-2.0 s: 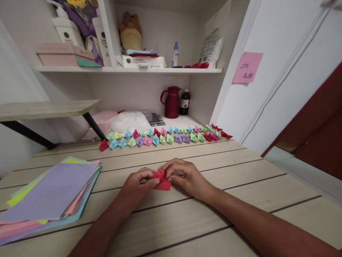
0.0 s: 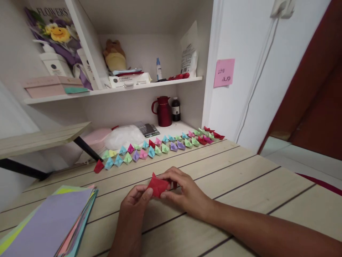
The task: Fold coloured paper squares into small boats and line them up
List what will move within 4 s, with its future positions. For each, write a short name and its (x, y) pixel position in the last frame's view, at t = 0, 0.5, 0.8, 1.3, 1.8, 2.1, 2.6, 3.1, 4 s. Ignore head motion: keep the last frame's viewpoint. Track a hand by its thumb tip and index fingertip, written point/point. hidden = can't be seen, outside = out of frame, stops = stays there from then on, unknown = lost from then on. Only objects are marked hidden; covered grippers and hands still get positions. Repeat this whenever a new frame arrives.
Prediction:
red folded paper: (158, 186) (162, 194) (164, 197) (168, 196) (165, 196) (165, 196) (165, 195) (165, 198) (164, 197)
left hand: (154, 189)/(152, 190) (148, 196)/(150, 186) (158, 201)/(163, 194) (160, 202)/(165, 199) (159, 200)/(161, 197) (160, 199)/(166, 196) (160, 199)/(167, 196) (161, 202)/(167, 197) (164, 205)/(169, 201)
right hand: (162, 196)/(158, 182) (166, 194)/(167, 196) (168, 200)/(167, 201) (174, 199)/(171, 198) (166, 191)/(171, 191) (169, 190)/(168, 186) (169, 191)/(168, 189) (172, 194)/(166, 195) (172, 197)/(166, 200)

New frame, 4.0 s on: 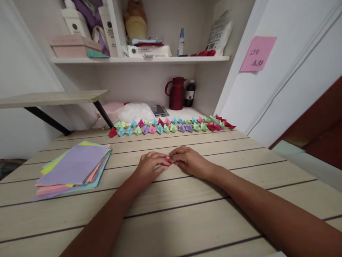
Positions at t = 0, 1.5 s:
red folded paper: (167, 163) (170, 151)
left hand: (166, 168)/(171, 166) (153, 147)/(157, 146)
right hand: (174, 164)/(168, 165) (170, 152)/(168, 156)

